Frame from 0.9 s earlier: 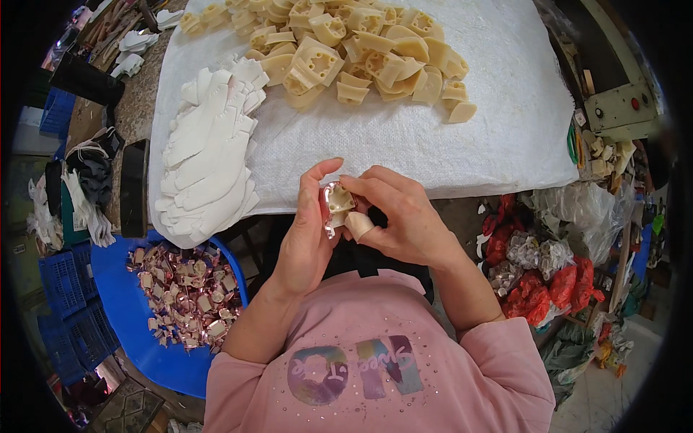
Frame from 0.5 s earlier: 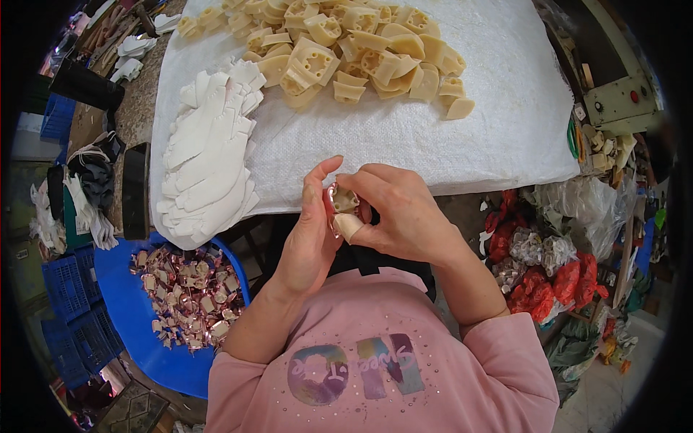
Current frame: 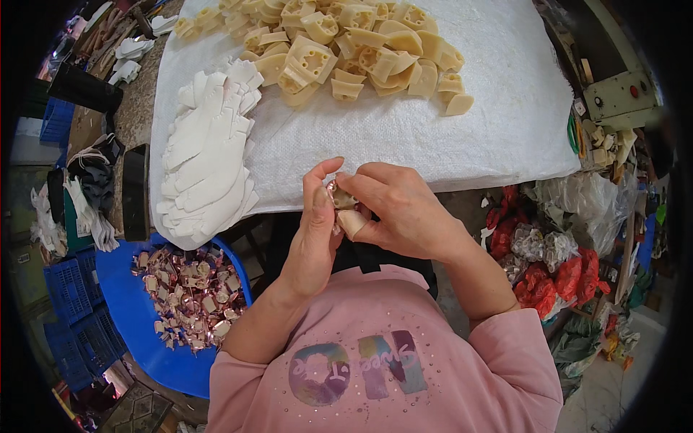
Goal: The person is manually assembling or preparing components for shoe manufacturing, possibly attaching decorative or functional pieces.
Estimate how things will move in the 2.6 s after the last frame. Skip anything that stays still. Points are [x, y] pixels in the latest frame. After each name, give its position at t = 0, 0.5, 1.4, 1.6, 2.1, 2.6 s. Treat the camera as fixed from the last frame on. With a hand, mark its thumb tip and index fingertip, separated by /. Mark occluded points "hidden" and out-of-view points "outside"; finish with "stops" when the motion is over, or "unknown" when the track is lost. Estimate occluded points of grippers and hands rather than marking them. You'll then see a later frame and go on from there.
beige shoe heel with metallic pink wrap: [341, 200] [338, 190] [341, 184] [345, 200] [360, 211] [350, 199]
left hand: [310, 187]/[341, 161] [289, 181]/[333, 150] [362, 212]/[322, 153] [346, 219]/[334, 176] [364, 220]/[348, 189] [368, 202]/[337, 189]
right hand: [351, 214]/[341, 186] [346, 206]/[338, 175] [355, 190]/[350, 164] [370, 173]/[356, 171] [363, 181]/[356, 188] [368, 171]/[349, 172]

